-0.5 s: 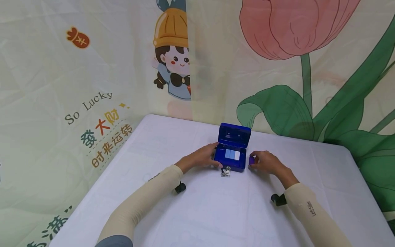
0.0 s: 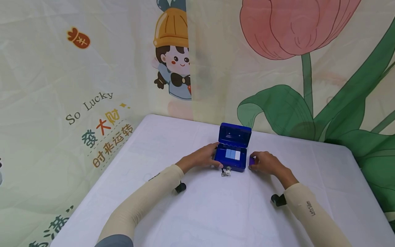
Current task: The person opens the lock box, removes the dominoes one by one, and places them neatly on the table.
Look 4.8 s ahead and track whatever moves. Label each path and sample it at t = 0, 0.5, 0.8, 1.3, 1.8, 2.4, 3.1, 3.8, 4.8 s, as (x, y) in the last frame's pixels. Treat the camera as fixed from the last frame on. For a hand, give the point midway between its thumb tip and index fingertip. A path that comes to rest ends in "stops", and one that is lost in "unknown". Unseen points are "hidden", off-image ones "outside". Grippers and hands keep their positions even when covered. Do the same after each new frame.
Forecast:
light blue domino: (228, 153) (228, 153) (228, 153) (228, 153) (228, 153) (228, 153) (227, 154) (226, 154) (219, 155)
right hand: (239, 162) (239, 163) (238, 162) (239, 160) (236, 152) (224, 152) (217, 155) (215, 155) (207, 156)

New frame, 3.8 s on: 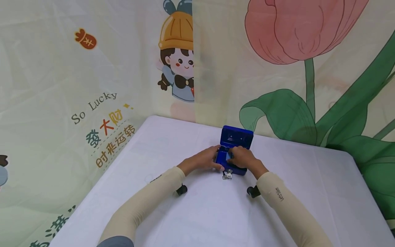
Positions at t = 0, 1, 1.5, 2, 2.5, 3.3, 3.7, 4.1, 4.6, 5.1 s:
light blue domino: (228, 156) (220, 157) (220, 157) (220, 157) (219, 157) (220, 157) (221, 157) (223, 156) (225, 156) (228, 155)
right hand: (217, 157) (209, 158) (209, 159) (209, 158) (209, 158) (209, 158) (210, 157) (211, 157) (213, 156) (215, 156)

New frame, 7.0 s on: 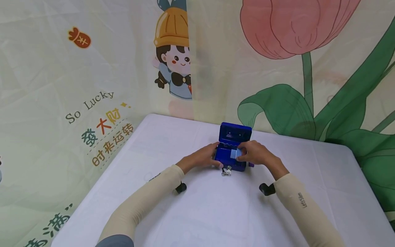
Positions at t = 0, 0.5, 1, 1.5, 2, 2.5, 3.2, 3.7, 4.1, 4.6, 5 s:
light blue domino: (239, 153) (242, 153) (245, 154) (249, 154) (255, 156) (258, 159) (259, 162) stops
right hand: (227, 154) (229, 154) (232, 155) (236, 155) (242, 157) (245, 160) (247, 163) stops

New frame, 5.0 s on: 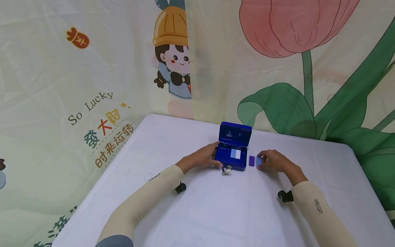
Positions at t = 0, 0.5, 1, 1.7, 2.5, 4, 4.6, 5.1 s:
light blue domino: (233, 153) (233, 153) (233, 153) (233, 153) (233, 153) (225, 155) (220, 155) (218, 155)
white domino: (238, 154) (238, 154) (238, 154) (238, 154) (238, 154) (230, 154) (224, 155) (223, 155)
right hand: (246, 163) (246, 163) (246, 162) (243, 157) (229, 153) (216, 155) (211, 155) (211, 155)

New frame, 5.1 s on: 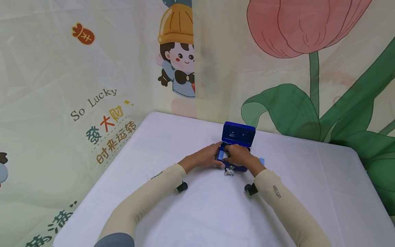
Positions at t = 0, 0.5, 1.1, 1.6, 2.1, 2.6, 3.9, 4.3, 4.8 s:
white domino: (226, 155) (226, 155) (225, 155) (226, 155) (226, 155) (227, 154) (232, 152) (235, 152) (236, 152)
right hand: (213, 155) (213, 156) (213, 156) (213, 156) (214, 156) (215, 156) (219, 153) (221, 153) (223, 153)

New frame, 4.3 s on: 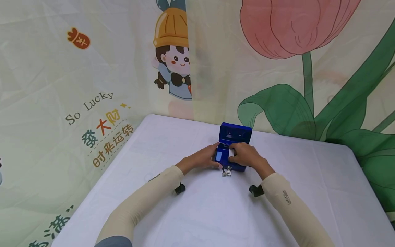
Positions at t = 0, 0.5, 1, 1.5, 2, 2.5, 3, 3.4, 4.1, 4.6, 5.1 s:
white domino: (231, 153) (233, 153) (236, 153) (238, 153) (241, 154) (244, 154) (245, 154) (246, 154) (250, 155) (252, 156) (256, 156)
right hand: (218, 154) (220, 154) (222, 154) (225, 154) (228, 154) (231, 154) (232, 155) (233, 155) (237, 156) (239, 156) (243, 157)

